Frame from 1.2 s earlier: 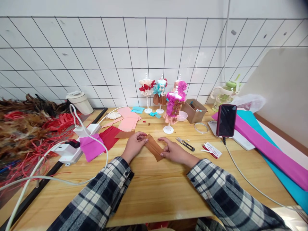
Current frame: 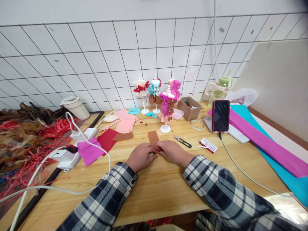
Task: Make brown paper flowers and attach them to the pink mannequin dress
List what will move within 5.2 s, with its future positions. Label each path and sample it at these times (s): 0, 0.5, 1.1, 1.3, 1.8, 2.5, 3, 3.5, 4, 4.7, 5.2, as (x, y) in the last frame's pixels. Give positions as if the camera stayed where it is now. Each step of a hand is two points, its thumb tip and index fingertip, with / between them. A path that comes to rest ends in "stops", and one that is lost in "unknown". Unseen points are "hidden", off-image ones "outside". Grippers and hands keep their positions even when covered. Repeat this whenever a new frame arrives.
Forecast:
brown crepe paper piece: (154, 140) (155, 140) (155, 141) (156, 141) (157, 142) (158, 143) (158, 144) (157, 145) (158, 147) (158, 149) (158, 150)

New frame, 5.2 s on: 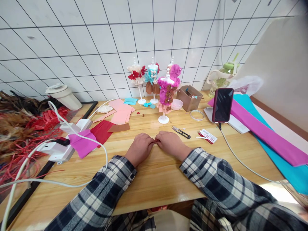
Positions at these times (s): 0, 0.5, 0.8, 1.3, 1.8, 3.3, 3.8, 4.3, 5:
brown crepe paper piece: (154, 141) (154, 141) (153, 142) (152, 141) (152, 141) (154, 134) (148, 131) (155, 138) (156, 139)
left hand: (154, 143)/(155, 144) (153, 142)/(155, 142) (152, 142)/(154, 144) (150, 142)/(151, 143) (150, 142)/(151, 144) (152, 137)/(153, 137) (148, 134)/(148, 133) (152, 140)/(154, 140) (152, 140)/(154, 141)
right hand: (158, 141)/(158, 143) (157, 142)/(157, 142) (156, 142)/(157, 142) (171, 128)/(169, 127) (179, 129)/(179, 128) (153, 136)/(156, 139) (153, 139)/(152, 138) (162, 138)/(157, 131) (158, 139)/(158, 140)

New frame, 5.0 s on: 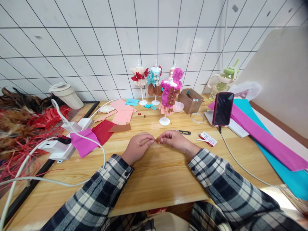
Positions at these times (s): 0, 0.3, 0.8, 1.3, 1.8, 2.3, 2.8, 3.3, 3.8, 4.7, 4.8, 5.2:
brown crepe paper piece: (157, 140) (159, 149) (154, 140) (154, 133) (160, 151) (156, 146) (155, 133) (156, 136) (156, 140) stops
left hand: (154, 141)/(155, 142) (155, 149)/(157, 150) (153, 143)/(152, 143) (153, 136)/(152, 136) (155, 149)/(159, 151) (156, 148)/(155, 150) (154, 137)/(155, 138) (156, 139)/(157, 141) (155, 143)/(155, 150) (156, 143)/(156, 143) (156, 143)/(155, 143) (155, 143)/(156, 138)
right hand: (159, 141)/(159, 142) (160, 143)/(159, 143) (156, 141)/(158, 141) (155, 137)/(155, 138) (160, 146)/(159, 147) (157, 146)/(160, 147) (158, 140)/(156, 139) (154, 141)/(153, 136) (156, 144)/(154, 138) (157, 141)/(157, 139) (157, 141)/(157, 136) (157, 142)/(156, 140)

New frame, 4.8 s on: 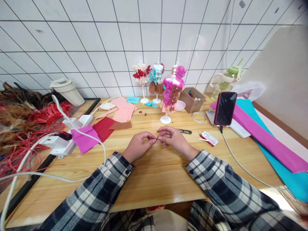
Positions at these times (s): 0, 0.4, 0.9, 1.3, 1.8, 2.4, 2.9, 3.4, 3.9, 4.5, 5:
brown crepe paper piece: (156, 139) (157, 137) (155, 138) (152, 134) (152, 133) (152, 134) (153, 135) (153, 136) (153, 132) (155, 133) (153, 137)
black thread snips: (183, 132) (183, 132) (176, 129) (170, 128) (158, 137) (158, 138) (158, 137) (158, 138) (164, 132) (164, 131) (163, 134)
left hand: (157, 141)/(156, 141) (156, 141)/(157, 136) (155, 140)/(155, 140) (154, 137)/(152, 137) (153, 136)/(152, 136) (153, 137)/(152, 137) (154, 138)/(152, 139) (155, 139)/(153, 139) (151, 133)/(153, 130) (152, 133)/(153, 129) (155, 137)/(154, 138)
right hand: (158, 139)/(158, 134) (157, 140)/(157, 138) (170, 131)/(171, 130) (170, 131)/(170, 131) (158, 136)/(159, 139) (158, 137)/(158, 139) (156, 137)/(158, 139) (157, 137)/(162, 141) (158, 137)/(156, 133) (158, 134)/(157, 135) (157, 138)/(157, 137)

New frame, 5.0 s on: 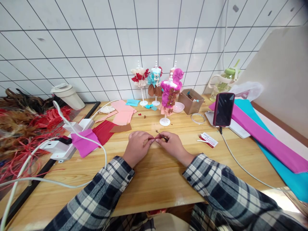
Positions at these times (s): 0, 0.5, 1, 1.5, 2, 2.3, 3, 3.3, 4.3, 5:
black thread snips: (162, 136) (163, 135) (165, 133) (156, 140) (156, 140) (156, 140) (156, 141) (156, 141) (156, 142) (177, 134)
right hand: (157, 140)/(156, 140) (157, 140)/(158, 140) (158, 136)/(159, 139) (155, 140)/(158, 147) (155, 139)/(158, 146) (155, 138)/(160, 146) (155, 139)/(160, 147) (155, 139)/(160, 147) (154, 139)/(156, 149) (158, 136)/(157, 135)

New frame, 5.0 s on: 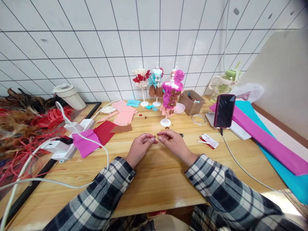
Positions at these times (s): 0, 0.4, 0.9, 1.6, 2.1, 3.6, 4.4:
left hand: (156, 139)/(154, 139) (156, 139)/(154, 140) (155, 138)/(153, 139) (155, 139)/(154, 137) (156, 140)/(153, 141) (158, 142)/(157, 144) (158, 143)/(156, 144)
right hand: (159, 137)/(158, 136) (157, 139)/(158, 140) (156, 141)/(156, 138) (157, 140)/(158, 140) (157, 142)/(158, 143) (158, 138)/(157, 136) (159, 143)/(158, 144)

